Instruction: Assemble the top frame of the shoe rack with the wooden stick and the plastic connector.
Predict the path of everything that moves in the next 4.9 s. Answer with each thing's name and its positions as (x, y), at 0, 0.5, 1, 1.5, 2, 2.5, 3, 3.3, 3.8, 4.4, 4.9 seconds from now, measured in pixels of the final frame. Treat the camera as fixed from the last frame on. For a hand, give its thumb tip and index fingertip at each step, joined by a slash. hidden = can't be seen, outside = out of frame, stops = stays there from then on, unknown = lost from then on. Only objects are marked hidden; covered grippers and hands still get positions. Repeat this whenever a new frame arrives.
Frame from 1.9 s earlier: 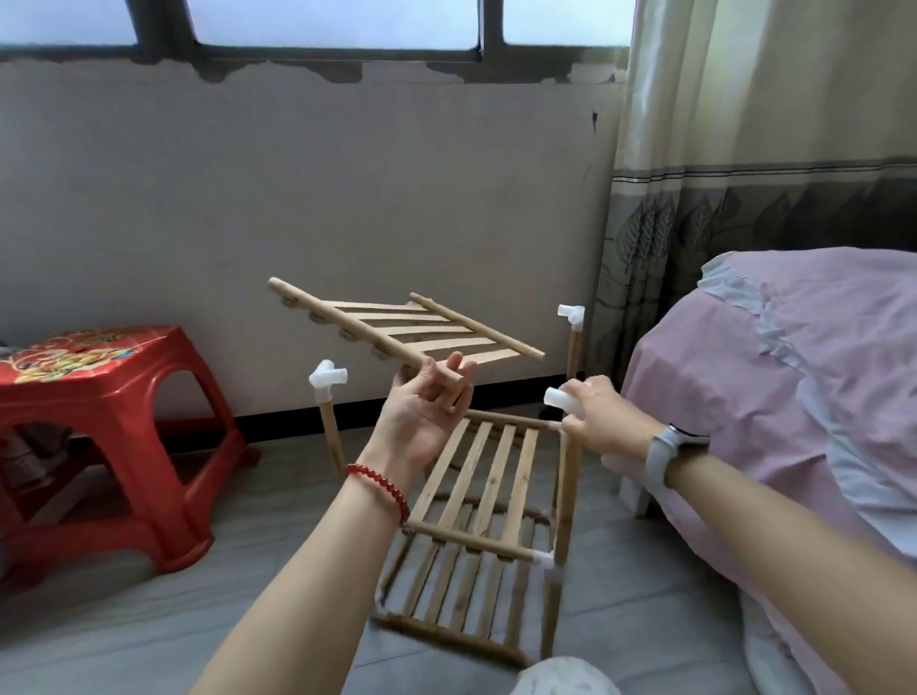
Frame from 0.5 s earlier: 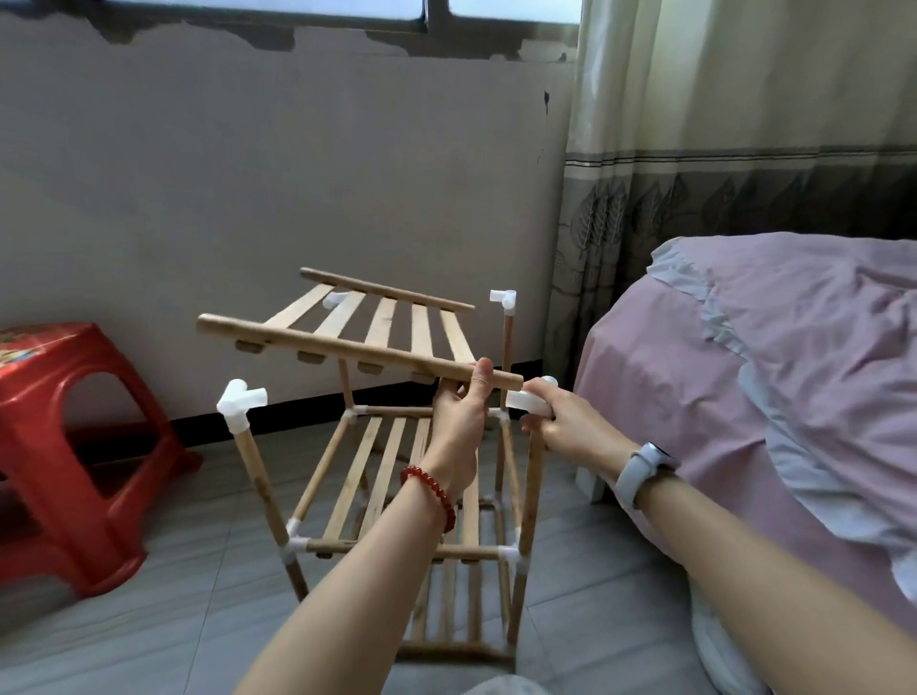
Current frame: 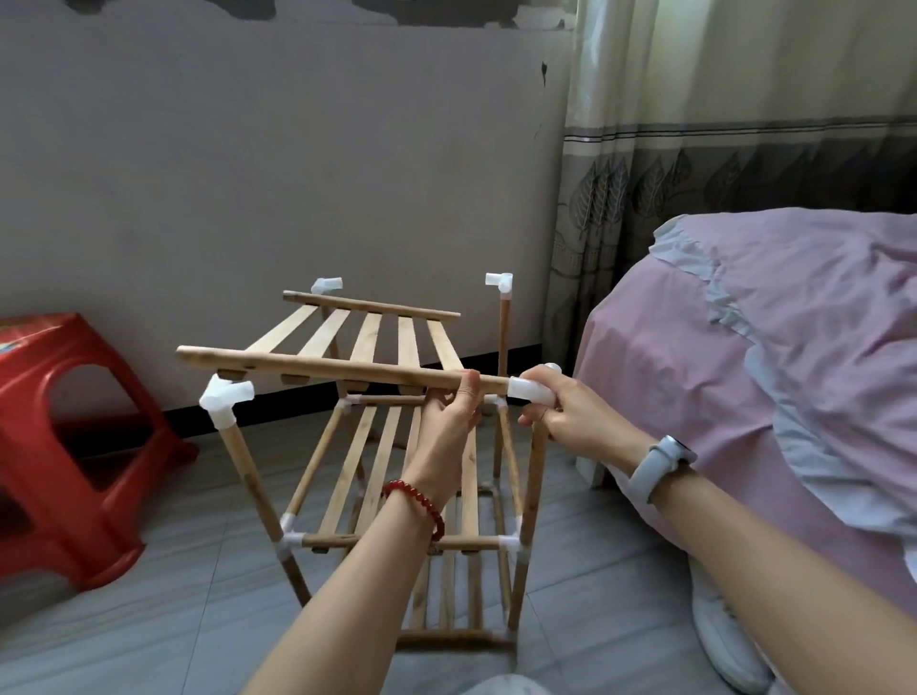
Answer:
slatted wooden shelf panel: (361, 340) (411, 318) (413, 365) (399, 401) (407, 400) (369, 433) (379, 434) (376, 436) (372, 443) (383, 438) (465, 411)
wooden shoe rack frame with white connectors: (413, 473) (418, 465) (416, 465) (407, 477) (387, 479) (352, 520) (354, 524) (350, 522) (344, 525) (350, 527) (397, 514)
left hand: (475, 373)/(483, 376) (490, 372)/(499, 375) (496, 377)/(514, 380) (447, 406)/(460, 418) (226, 380)/(213, 377) (206, 419)/(186, 392) (183, 433)/(187, 397) (183, 440)/(203, 399) (186, 444)/(221, 402) (242, 450)/(261, 416) (542, 449)/(531, 402)
right hand: (523, 401)/(507, 387) (529, 401)/(518, 396) (516, 388)/(516, 368) (508, 381)/(507, 369) (313, 403)/(324, 371) (281, 412)/(292, 399) (286, 425)/(302, 413) (285, 430)/(304, 417) (286, 441)/(304, 427) (338, 441)/(352, 433) (567, 376)/(525, 350)

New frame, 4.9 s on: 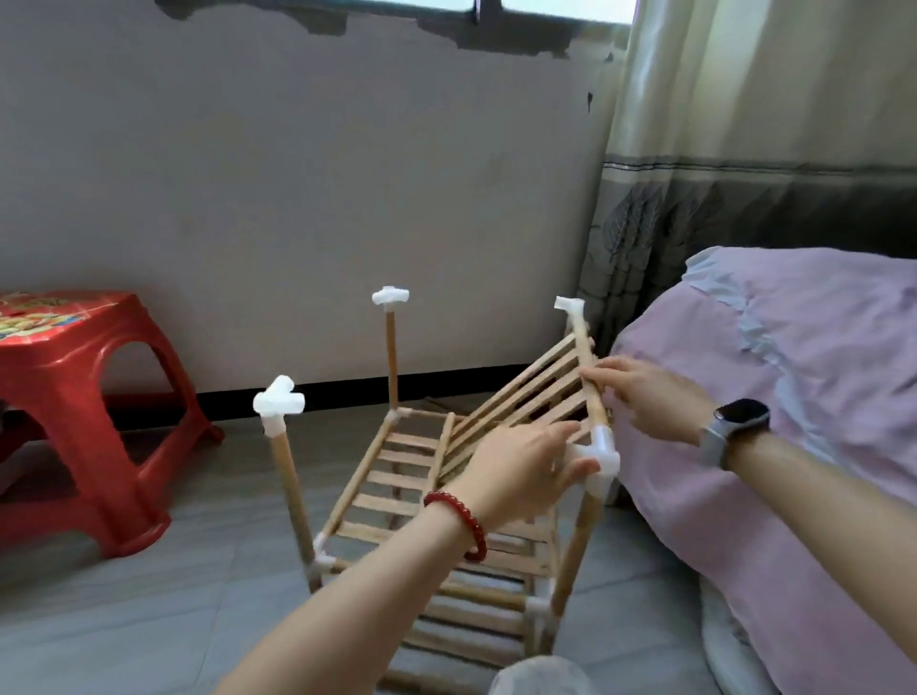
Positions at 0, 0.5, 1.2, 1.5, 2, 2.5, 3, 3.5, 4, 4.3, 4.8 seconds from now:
slatted wooden shelf panel: (516, 411) (532, 408) (518, 417) (542, 392) (566, 384) (559, 382) (534, 379) (416, 380) (326, 394) (321, 399) (342, 388)
wooden shoe rack frame with white connectors: (447, 502) (471, 527) (480, 530) (485, 513) (515, 507) (515, 490) (518, 481) (421, 489) (358, 496) stops
left hand: (594, 450)/(583, 408) (383, 428)/(381, 413) (365, 440)/(368, 443) (458, 435)/(455, 433) (613, 455)/(603, 453) (445, 341)/(440, 330) (405, 374)/(395, 388) (270, 412)/(265, 419) (202, 433)/(192, 420) (244, 459)/(241, 418) (322, 534)/(307, 493)
right hand: (613, 388)/(573, 361) (421, 461)/(407, 447) (342, 522)/(364, 518) (461, 494)/(460, 487) (617, 503)/(603, 488) (586, 418)/(599, 455) (637, 392)/(643, 420) (527, 388)/(509, 394) (459, 383)/(450, 385) (423, 422)/(406, 408) (373, 498)/(360, 479)

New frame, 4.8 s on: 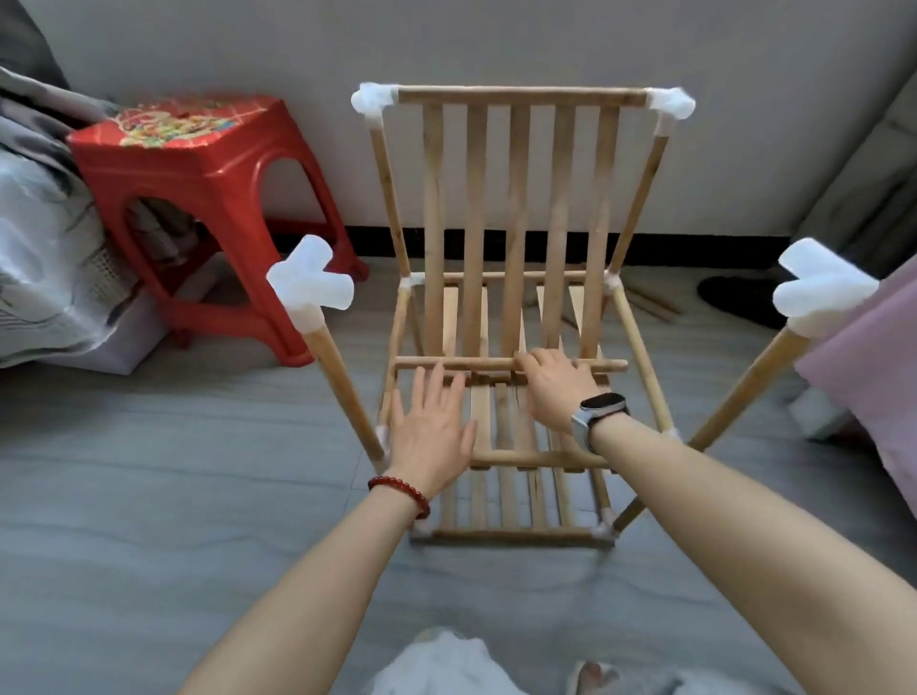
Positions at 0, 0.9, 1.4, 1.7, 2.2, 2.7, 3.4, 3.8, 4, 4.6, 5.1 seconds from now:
slatted wooden shelf panel: (514, 236) (538, 186) (548, 156) (541, 152) (545, 148) (541, 143) (554, 137) (539, 137) (538, 139) (557, 134) (595, 129)
wooden shoe rack frame with white connectors: (519, 375) (526, 407) (524, 406) (516, 399) (520, 397) (521, 397) (531, 390) (522, 382) (523, 377) (536, 379) (552, 391)
left hand: (473, 411)/(459, 361) (382, 310)/(393, 277) (334, 275)/(357, 245) (341, 272)/(361, 260) (350, 276)/(365, 257) (358, 280)/(369, 247) (339, 214)/(365, 233) (348, 247)/(364, 281) (349, 249)/(367, 278) (371, 231)/(365, 240) (770, 252)/(765, 217)
right hand: (531, 381)/(516, 355) (515, 331)/(518, 313) (520, 295)/(511, 266) (519, 289)/(514, 281) (513, 293)/(492, 263) (487, 276)/(466, 245) (503, 297)/(495, 252) (441, 292)/(413, 264) (455, 284)/(434, 267) (479, 264)/(463, 218) (825, 227)/(792, 249)

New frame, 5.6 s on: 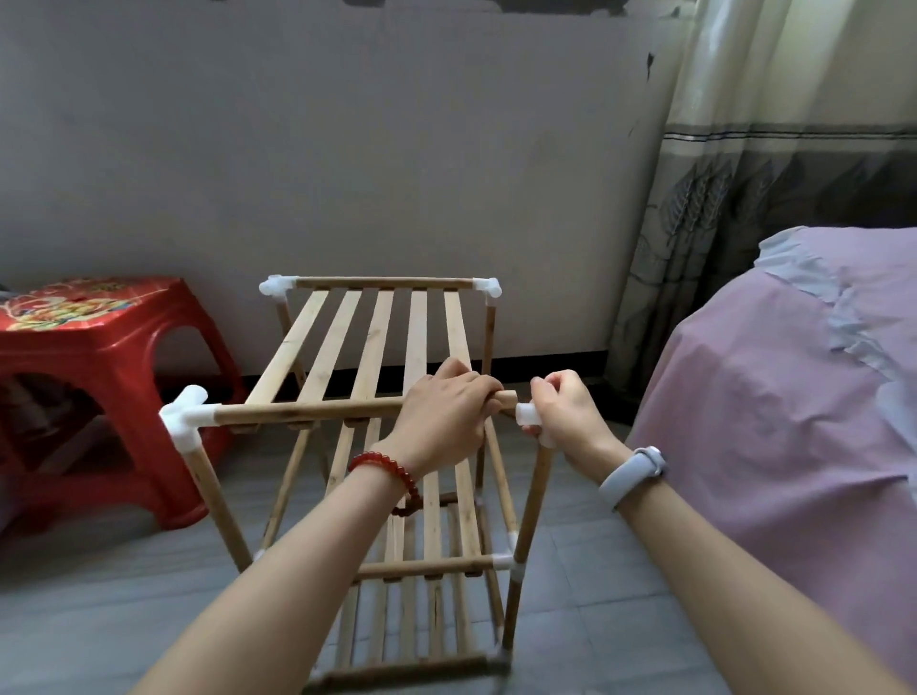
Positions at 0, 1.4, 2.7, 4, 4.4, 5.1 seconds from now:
slatted wooden shelf panel: (372, 344) (368, 346) (347, 351) (272, 347) (199, 348) (273, 347)
wooden shoe rack frame with white connectors: (394, 499) (383, 501) (368, 507) (281, 510) (218, 516) (303, 570)
left hand: (500, 392)/(504, 383) (447, 426)/(418, 415) (387, 401)/(397, 409) (137, 413)/(159, 419) (162, 411)/(163, 386) (528, 449)/(525, 428)
right hand: (537, 373)/(538, 385) (513, 378)/(493, 380) (456, 380)/(441, 380) (420, 386)/(423, 364) (341, 363)/(344, 364) (606, 462)/(587, 455)

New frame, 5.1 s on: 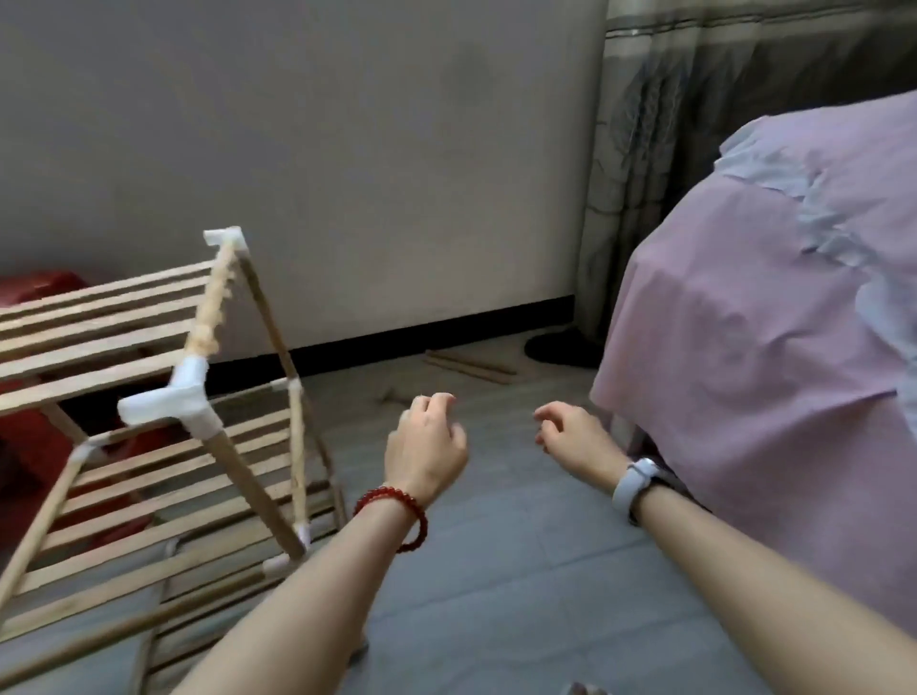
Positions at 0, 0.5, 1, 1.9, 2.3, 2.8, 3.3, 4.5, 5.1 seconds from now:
slatted wooden shelf panel: (79, 332) hidden hidden hidden hidden hidden hidden outside outside
wooden shoe rack frame with white connectors: (165, 494) (165, 494) (165, 494) (165, 494) (165, 494) (165, 494) (165, 494) (130, 534) (151, 555)
round wooden stick: (467, 371) (467, 371) (467, 371) (467, 402) (465, 403) (478, 471) (485, 522) (107, 334) (201, 443)
round wooden stick: (474, 363) (474, 363) (474, 363) (472, 398) (471, 400) (485, 468) (490, 514) (476, 541) (476, 541)
small wooden mallet: (398, 400) (398, 400) (398, 400) (398, 400) (422, 417) (455, 497) (456, 526) stops
left hand: (452, 417)/(451, 392) (464, 449)/(454, 431) (480, 437)/(474, 425) (460, 434)/(459, 417) (458, 446)/(446, 431) (472, 554)/(477, 529) (429, 560)/(431, 539) outside outside
right hand: (549, 419)/(529, 414) (526, 440)/(523, 431) (500, 400)/(506, 384) (503, 449)/(504, 427) (499, 434)/(502, 414) (512, 516)/(516, 510) (509, 581)/(511, 581) (127, 397)/(120, 372) (2, 505)/outside

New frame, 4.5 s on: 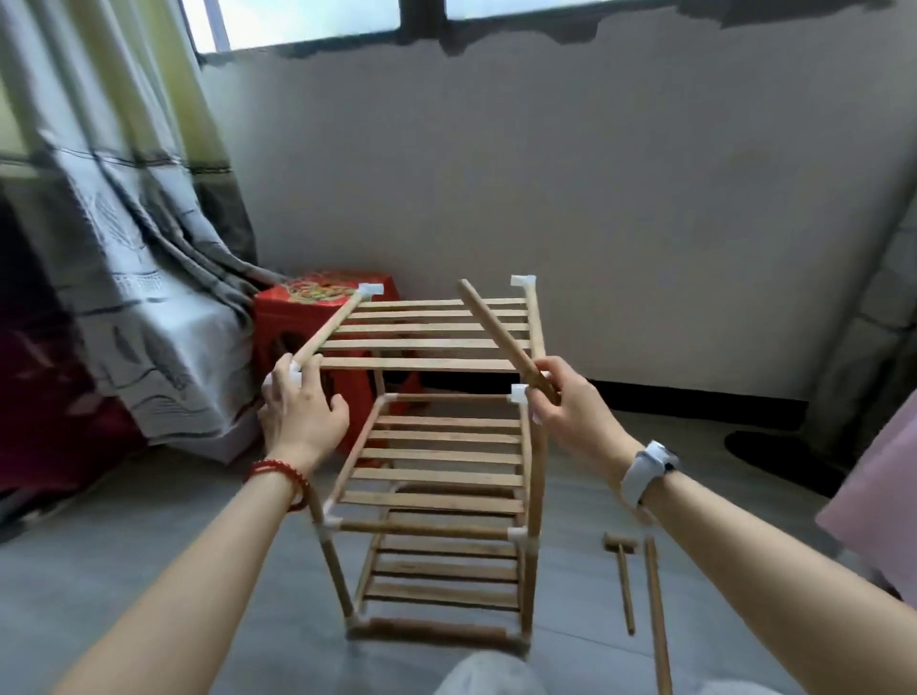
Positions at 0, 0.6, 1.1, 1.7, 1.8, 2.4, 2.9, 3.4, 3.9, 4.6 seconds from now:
slatted wooden shelf panel: (423, 328) (437, 338) (422, 351) (420, 349) (417, 349) (415, 350) (417, 347) (416, 347) (426, 345) (427, 345)
wooden shoe rack frame with white connectors: (437, 466) (464, 487) (464, 518) (463, 521) (463, 522) (468, 525) (466, 520) (440, 507) (422, 510) (425, 517)
round wooden stick: (507, 341) (548, 425) (498, 424) (476, 415) (473, 416) (462, 415) (454, 412) (437, 417) (390, 409) (387, 410)
left hand: (334, 398)/(314, 359) (356, 425)/(364, 407) (328, 459)/(337, 432) (283, 416)/(288, 388) (283, 419)/(291, 388) (280, 415)/(279, 394) (277, 407)/(282, 387) (523, 392)/(522, 382) (507, 406)/(488, 422) (541, 465)/(522, 421)
right hand: (524, 383)/(518, 367) (465, 422)/(450, 393) (426, 447)/(416, 426) (391, 440)/(391, 418) (394, 441)/(393, 420) (364, 431)/(378, 424) (350, 432)/(343, 410) (571, 370)/(563, 391) (511, 374)/(521, 407) (517, 359)/(529, 404)

